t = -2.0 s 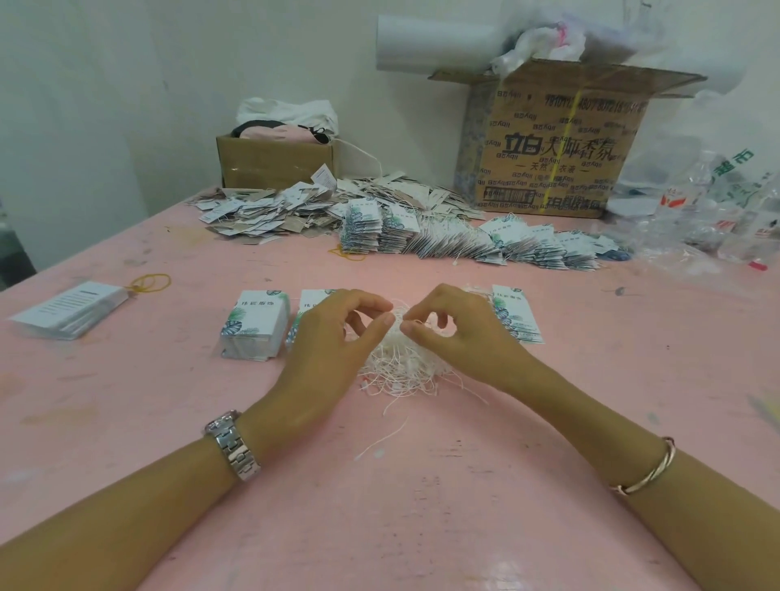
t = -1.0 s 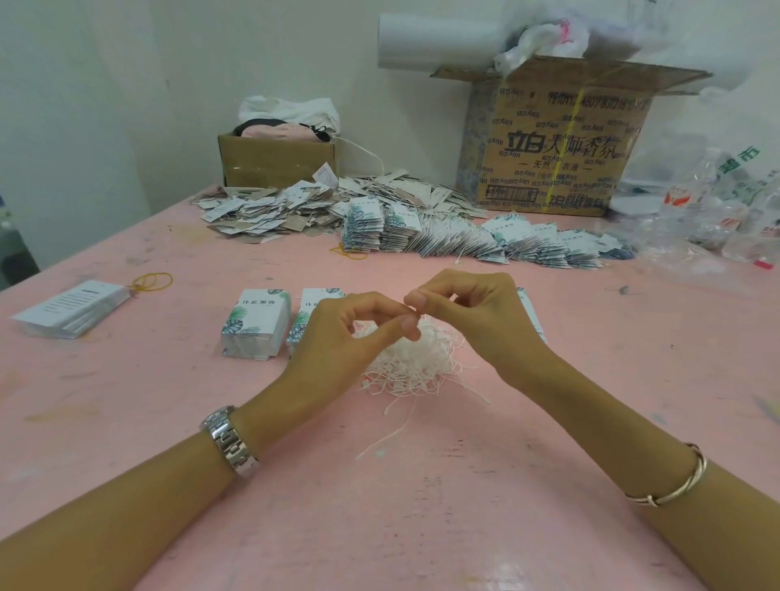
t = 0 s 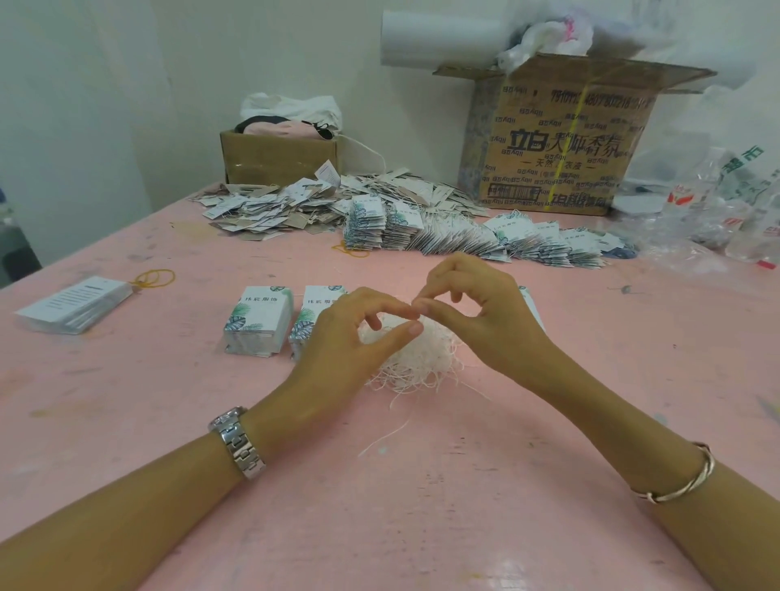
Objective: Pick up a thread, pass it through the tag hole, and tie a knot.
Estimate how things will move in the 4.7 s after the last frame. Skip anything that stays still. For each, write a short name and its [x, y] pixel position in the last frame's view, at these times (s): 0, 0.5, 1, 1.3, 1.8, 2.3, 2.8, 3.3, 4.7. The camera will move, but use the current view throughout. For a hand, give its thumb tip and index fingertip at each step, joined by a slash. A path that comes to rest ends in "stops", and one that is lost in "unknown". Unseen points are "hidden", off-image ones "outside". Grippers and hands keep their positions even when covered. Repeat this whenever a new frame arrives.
white thread: [414, 310] [411, 302] [426, 292] [419, 282] [465, 284] [444, 300] [516, 257] [423, 306] [443, 309]
left hand: [419, 324]/[420, 316] [398, 289]/[396, 290] [413, 320]/[413, 325] [393, 290]/[394, 295] [412, 340]/[412, 329] [412, 329]/[409, 330] [410, 338]/[412, 337] [426, 311]/[430, 308] [433, 322]/[433, 315]
right hand: [415, 301]/[415, 303] [418, 306]/[422, 316] [438, 281]/[440, 284] [443, 279]/[450, 291] [465, 256]/[468, 268] [453, 274]/[453, 280] [517, 222]/[524, 233] [424, 309]/[424, 313] [446, 267]/[458, 297]

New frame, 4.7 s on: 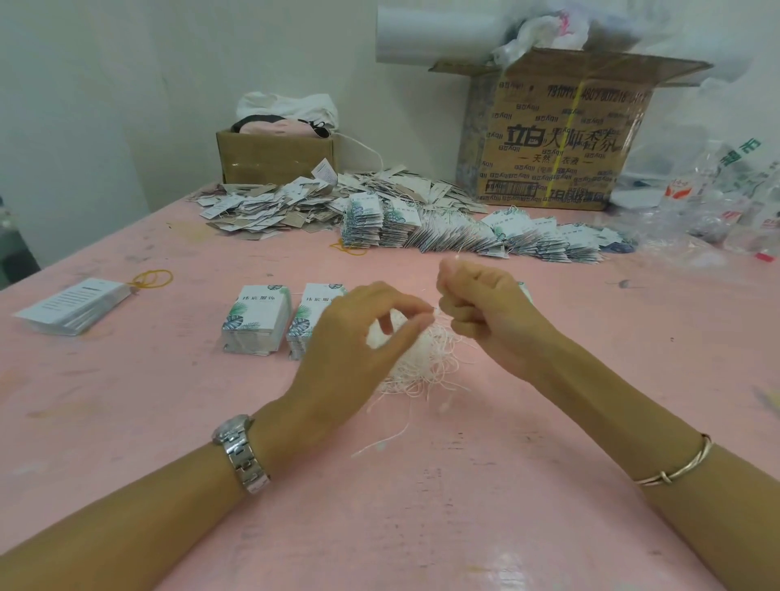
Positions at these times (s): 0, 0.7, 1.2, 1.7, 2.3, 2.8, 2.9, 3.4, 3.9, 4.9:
white thread: [439, 305] [407, 305] [417, 295] [415, 300] [413, 306] [418, 295] [418, 294] hidden hidden hidden
leaf-print paper tag: [314, 300] [321, 303] [325, 306] [325, 312] [328, 314] [381, 280] [399, 291] [412, 306] [408, 312] [384, 352]
leaf-print paper tag: [255, 307] [255, 307] [255, 307] [255, 307] [255, 307] [255, 307] [255, 307] [258, 307] [260, 308] [384, 309]
left hand: [429, 318]/[429, 311] [401, 300]/[396, 304] [342, 335]/[333, 290] [334, 338]/[330, 313] [342, 341]/[326, 325] [366, 277]/[358, 287] [381, 293]/[371, 307] [317, 270]/[280, 244] [260, 291]/[207, 310] [372, 291]/[370, 306]
right hand: [442, 263]/[453, 293] [410, 308]/[413, 315] [418, 299]/[423, 299] [416, 305]/[421, 305] [414, 312]/[417, 312] [421, 290]/[424, 297] [421, 289]/[422, 296] [425, 296]/[428, 301] [421, 302]/[424, 308] [401, 312]/[405, 317]

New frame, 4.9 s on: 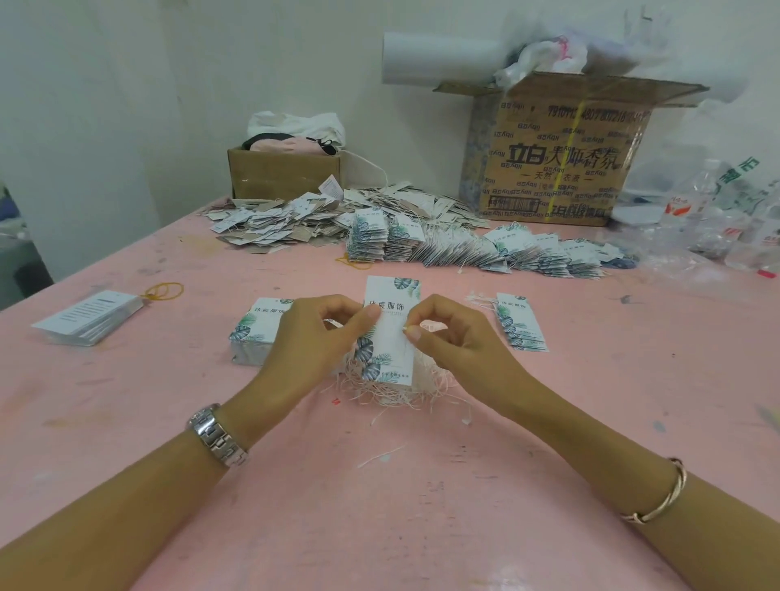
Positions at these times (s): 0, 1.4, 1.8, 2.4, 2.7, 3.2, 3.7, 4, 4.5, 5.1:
white thread: hidden hidden hidden [419, 311] [413, 315] [438, 324] [445, 317] [440, 314] [440, 312] [423, 313]
leaf-print paper tag: [389, 366] hidden hidden hidden hidden hidden hidden hidden [410, 383] [413, 393]
leaf-print paper tag: [389, 324] [411, 349] [410, 353] [406, 369] [403, 375] [402, 375] [403, 367] [402, 364] [399, 374] [399, 379]
left hand: [377, 305]/[375, 320] [408, 326]/[410, 327] [409, 328]/[405, 331] [414, 319]/[413, 309] [407, 320]/[406, 319] [393, 324]/[384, 325] [394, 320]/[387, 323] [389, 311]/[383, 314] [411, 311]/[412, 293] [419, 318]/[421, 319]
right hand: [405, 327]/[409, 332] [433, 315]/[429, 307] [432, 319]/[429, 309] [420, 327]/[419, 322] [419, 326]/[417, 327] [452, 325]/[453, 332] [466, 314]/[461, 319] [474, 303]/[466, 316] [460, 291]/[445, 291] [432, 303]/[422, 309]

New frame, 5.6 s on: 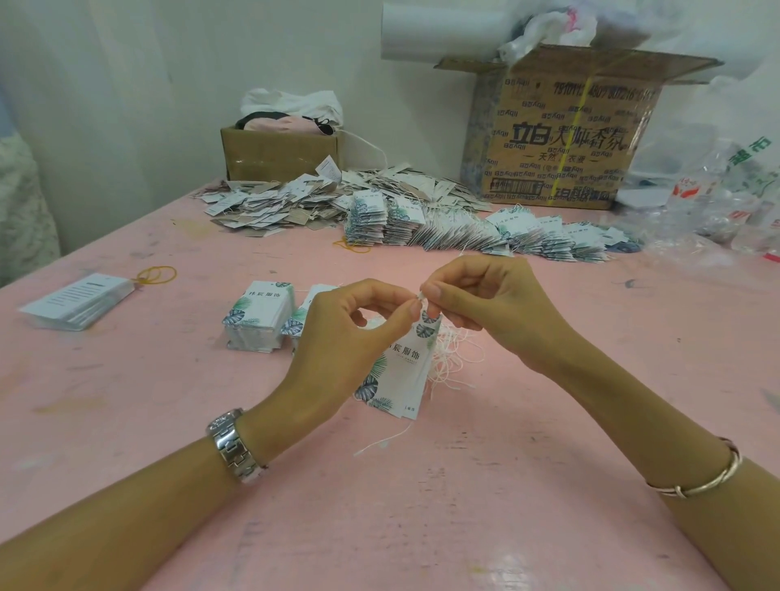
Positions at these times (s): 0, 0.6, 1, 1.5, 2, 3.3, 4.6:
white thread: [423, 301] [421, 308] [417, 305] [410, 307] [409, 306] [324, 247] [480, 283]
leaf-print paper tag: hidden hidden hidden [393, 368] [392, 371] [366, 338] [514, 283]
left hand: [421, 305]/[421, 305] [418, 307]/[419, 312] [412, 306]/[410, 313] [406, 309]/[404, 314] [405, 307]/[404, 312] [295, 228]/[307, 231] [375, 272]/[373, 274]
right hand: [429, 290]/[424, 295] [422, 299]/[422, 303] [422, 299]/[421, 309] [415, 301]/[415, 310] [413, 301]/[413, 308] [390, 330]/[389, 323] [528, 279]/[526, 267]

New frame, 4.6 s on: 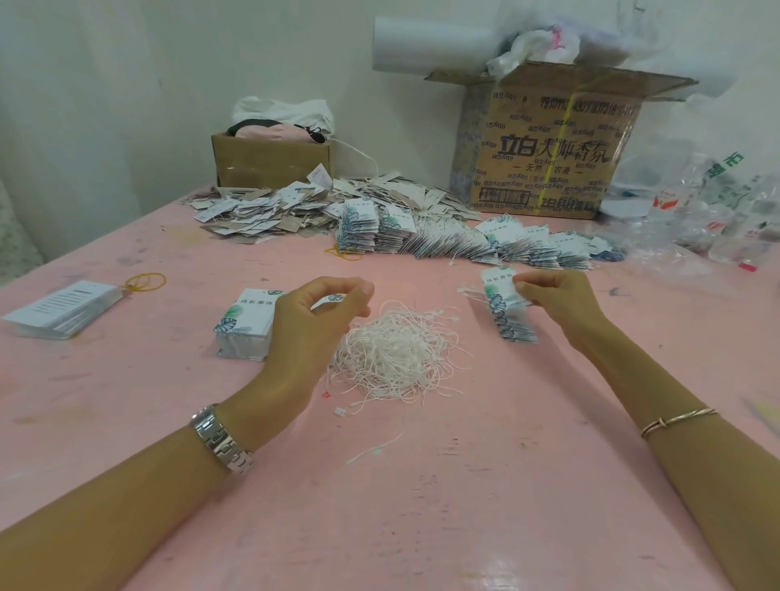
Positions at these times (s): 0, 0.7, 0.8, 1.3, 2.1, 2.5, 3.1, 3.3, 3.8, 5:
leaf-print paper tag: [503, 292] [503, 311] stops
white thread: hidden hidden hidden [400, 338] [431, 285] [459, 261] [423, 281] [420, 288] [397, 312] [415, 300]
leaf-print paper tag: [302, 314] [302, 314] [302, 314] [302, 314] [302, 314] [302, 314] [302, 314] [302, 314] [302, 314] [321, 320]
left hand: [368, 281]/[366, 283] [384, 295]/[379, 296] [385, 300]/[384, 301] [396, 344]/[398, 334] [398, 349]/[394, 346] [392, 346]/[392, 347] [393, 290]/[404, 312] [376, 282]/[387, 310] [401, 301]/[399, 331] [329, 339]/[324, 321]
right hand: [517, 287]/[514, 276] [501, 299]/[498, 291] [466, 298]/[460, 292] [400, 340]/[399, 339] [444, 269]/[438, 276] [474, 245]/[470, 256] [448, 274]/[446, 282] [472, 285]/[468, 298] [401, 314]/[393, 309] [417, 299]/[414, 308]

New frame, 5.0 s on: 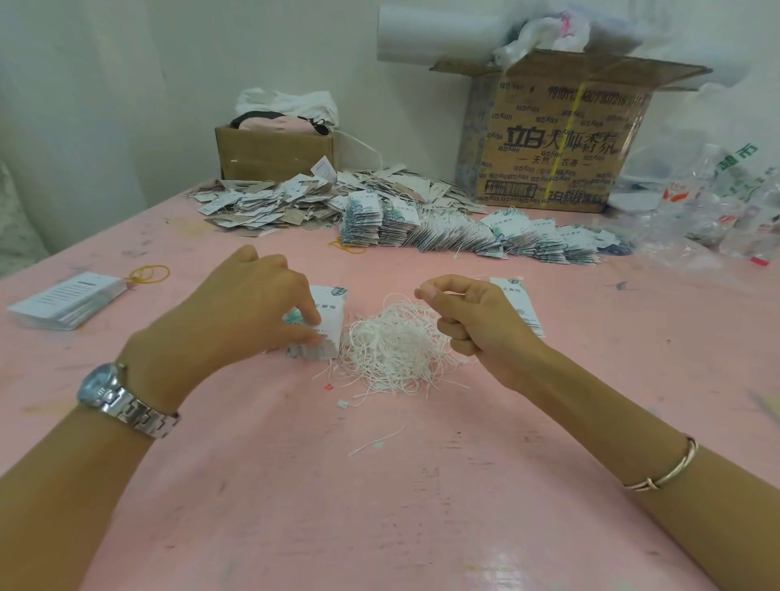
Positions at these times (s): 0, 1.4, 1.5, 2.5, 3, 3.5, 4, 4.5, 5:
leaf-print paper tag: [323, 312] [410, 310] [409, 312] [401, 320] [379, 358] [378, 363] [376, 363] [376, 362] [386, 381]
leaf-print paper tag: [255, 304] [255, 304] [263, 305] [353, 294] [381, 310] [381, 311] [383, 308] [386, 307] [409, 322]
left hand: [331, 332]/[327, 314] [273, 270]/[214, 266] [262, 283]/[205, 300] [345, 271]/[353, 286] [378, 296]/[379, 299] [385, 301]/[382, 292] [381, 293]/[381, 286] [386, 293]/[385, 283] [409, 312]/[410, 296]
right hand: [420, 291]/[417, 301] [425, 294]/[426, 299] [424, 296]/[424, 301] [415, 301]/[417, 308] [404, 312]/[402, 314] [405, 312]/[404, 315] [405, 308]/[405, 312] [426, 281]/[428, 283] [430, 291]/[427, 285]

